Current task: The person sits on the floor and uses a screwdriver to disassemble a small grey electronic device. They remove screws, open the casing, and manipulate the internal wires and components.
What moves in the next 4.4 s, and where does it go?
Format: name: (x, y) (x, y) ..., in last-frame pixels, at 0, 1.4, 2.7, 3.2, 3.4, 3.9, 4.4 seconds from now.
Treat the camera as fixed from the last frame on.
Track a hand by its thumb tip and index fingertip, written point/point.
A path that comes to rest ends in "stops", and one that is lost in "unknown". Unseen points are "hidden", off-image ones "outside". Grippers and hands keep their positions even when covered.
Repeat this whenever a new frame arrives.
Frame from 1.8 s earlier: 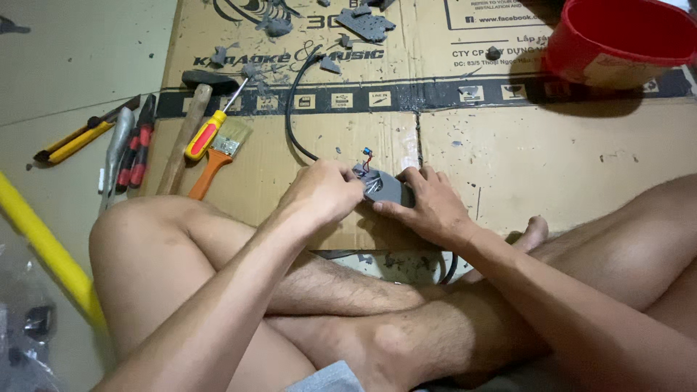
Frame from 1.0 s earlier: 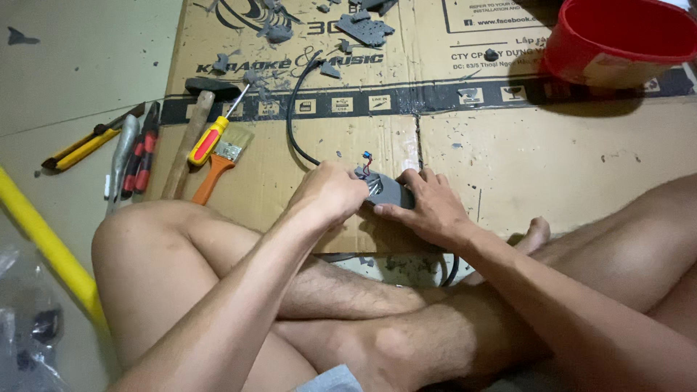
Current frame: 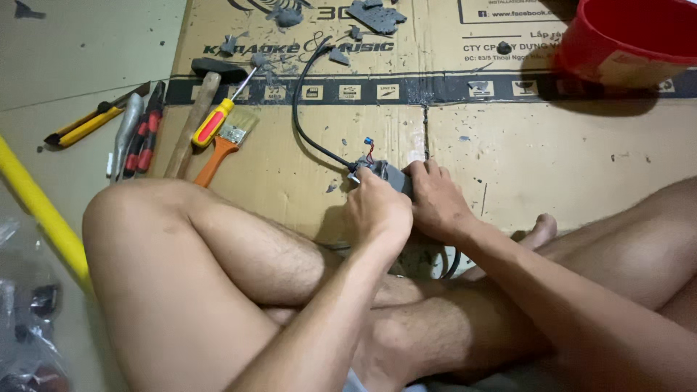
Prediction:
grey electronic device with black cables: (395, 181) (405, 197) (383, 183) (387, 184) (390, 181) (408, 204) (404, 206)
small screwdriver with clear handle: (355, 181) (339, 194) hidden (367, 173) (365, 178) (340, 195) (338, 191)
left hand: (384, 191)/(371, 183) (339, 192)/(342, 198) (347, 160)/(349, 170) (370, 187)/(362, 176) (366, 182)/(366, 186) (335, 210)/(339, 197) (338, 210)/(333, 188)
right hand: (395, 199)/(407, 176) (377, 148)/(393, 141) (369, 199)/(381, 167) (376, 198)/(382, 167) (376, 192)/(382, 166) (345, 166)/(370, 160) (350, 170)/(353, 169)

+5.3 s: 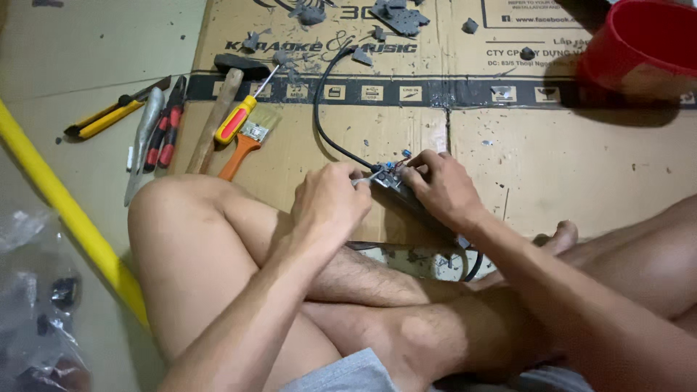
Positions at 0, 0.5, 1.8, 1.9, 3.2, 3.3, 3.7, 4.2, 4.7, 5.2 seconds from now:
grey electronic device with black cables: (412, 196) (415, 182) (412, 183) (415, 182) (426, 205) (426, 204) (431, 200) (422, 196) (412, 181) (420, 176)
small screwdriver with clear handle: (362, 182) (374, 174) (388, 184) (379, 180) (357, 185) (359, 185) (360, 184) (361, 184) (355, 182) (374, 186)
left hand: (361, 184)/(366, 182) (360, 180)/(362, 182) (391, 197)/(383, 191) (375, 185)/(375, 187) (360, 190)/(357, 192) (360, 189)/(360, 195) (360, 189)/(360, 195) (362, 190)/(361, 192) (352, 186)/(353, 187) (379, 191)/(374, 189)
right hand: (403, 170)/(408, 168) (391, 185)/(413, 168) (392, 192)/(414, 171) (393, 191)/(416, 169) (371, 160)/(377, 154) (371, 161)/(377, 160) (375, 142)/(375, 150) (418, 203)/(435, 179) (410, 207)/(434, 160) (426, 196)/(435, 170)

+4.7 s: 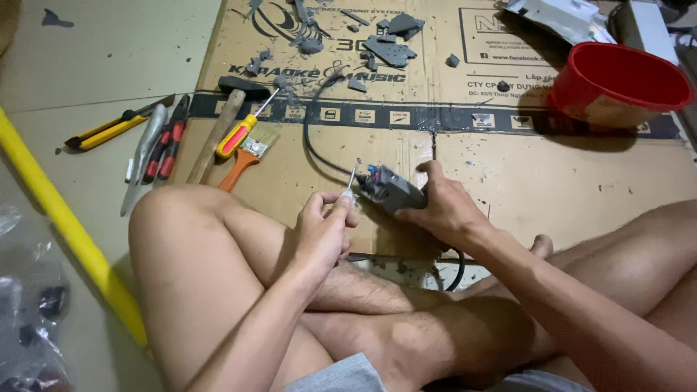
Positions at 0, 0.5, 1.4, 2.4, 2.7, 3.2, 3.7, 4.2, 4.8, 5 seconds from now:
small screwdriver with clear handle: (347, 194) (366, 197) (379, 191) (388, 198) (390, 200) (389, 196) (389, 198) (388, 201) (382, 200) (365, 194)
left hand: (346, 197)/(346, 200) (370, 201)/(366, 200) (372, 194)/(376, 201) (399, 213)/(379, 192) (380, 199)/(377, 198) (376, 183)/(368, 187) (384, 200)/(383, 201) (383, 206)/(380, 193) (380, 207)/(372, 189) (370, 199)/(367, 196)
right hand: (399, 219)/(421, 176) (413, 210)/(421, 185) (396, 222)/(407, 187) stops

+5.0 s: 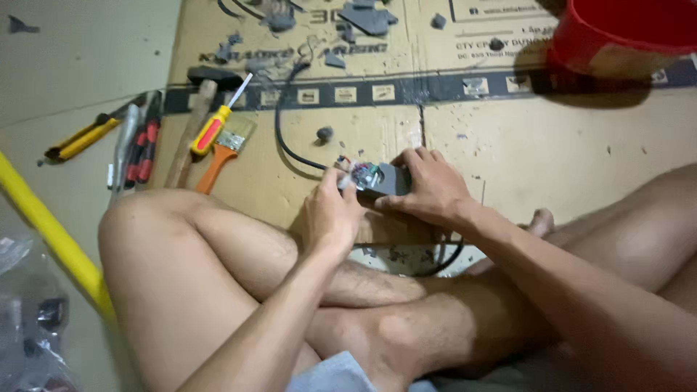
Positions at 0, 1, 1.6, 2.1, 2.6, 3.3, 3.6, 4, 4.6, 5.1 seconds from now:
grey electronic device with black cables: (391, 181) (402, 194) (402, 194) (391, 184) (391, 181) stops
small screwdriver with clear handle: (345, 181) (322, 178) (338, 184) (338, 203) (350, 190) (362, 188) (350, 196) (366, 187) (358, 187) (353, 192)
small grey broken chunk: (325, 134) (308, 124) hidden hidden hidden hidden hidden hidden hidden hidden
left hand: (349, 185)/(348, 182) (324, 179)/(329, 180) (335, 186)/(339, 183) (339, 207)/(345, 201) (345, 199)/(349, 202) (365, 219)/(359, 201) (349, 210)/(357, 195) (347, 209)/(353, 215) (348, 213)/(346, 207) (355, 225)/(355, 200)
right hand: (380, 205)/(396, 167) (324, 145)/(315, 136) (380, 174)/(391, 153) (381, 209)/(399, 168) (381, 200)/(399, 170) stops

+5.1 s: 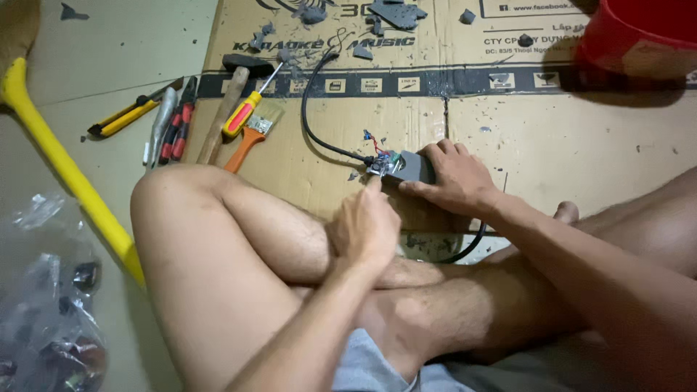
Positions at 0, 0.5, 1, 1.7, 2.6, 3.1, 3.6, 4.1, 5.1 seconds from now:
small screwdriver with clear handle: (376, 174) (383, 171) (349, 171) (351, 170) (372, 174) (380, 183) (364, 180) (359, 185) (360, 186)
left hand: (376, 206)/(377, 183) (382, 195)/(381, 175) (348, 171)/(349, 168) (353, 174)/(354, 169) (363, 188)/(370, 187) (381, 193)/(382, 188) (364, 184)/(366, 182) (360, 191)/(366, 191) (363, 191)/(372, 195)
right hand: (402, 185)/(421, 157) (401, 183)/(421, 156) (380, 166)/(390, 152) (372, 178)/(392, 165) (400, 154)/(395, 146) (400, 157)/(392, 151) (387, 163)/(382, 149) (380, 158)/(379, 153) (376, 157)/(391, 158)

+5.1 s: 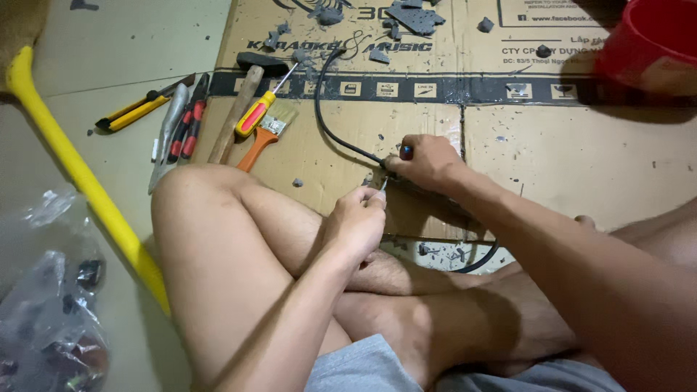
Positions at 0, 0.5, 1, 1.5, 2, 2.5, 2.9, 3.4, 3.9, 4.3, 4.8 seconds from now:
small screwdriver with clear handle: (380, 194) (380, 193) (378, 195) (377, 190) (307, 142) (310, 152) (321, 158) (294, 49) (404, 193) (413, 179) (419, 191)
left hand: (384, 199)/(390, 202) (382, 203)/(391, 203) (384, 204)/(389, 204) (376, 195)/(381, 197) (310, 160)/(286, 150) (308, 174)/(289, 163) (320, 177)/(320, 183) (326, 61)/(310, 61) (397, 199)/(401, 212) (409, 194)/(403, 196) (414, 212)/(404, 203)
right hand: (390, 163)/(405, 164) (393, 156)/(405, 159) (387, 156)/(401, 154) (397, 159)/(376, 170) (400, 158)/(376, 167) (392, 169)/(385, 173) (367, 179)/(363, 179) (414, 18)/(404, 47) (430, 210)/(449, 171) (424, 210)/(457, 175) (429, 210)/(455, 176)

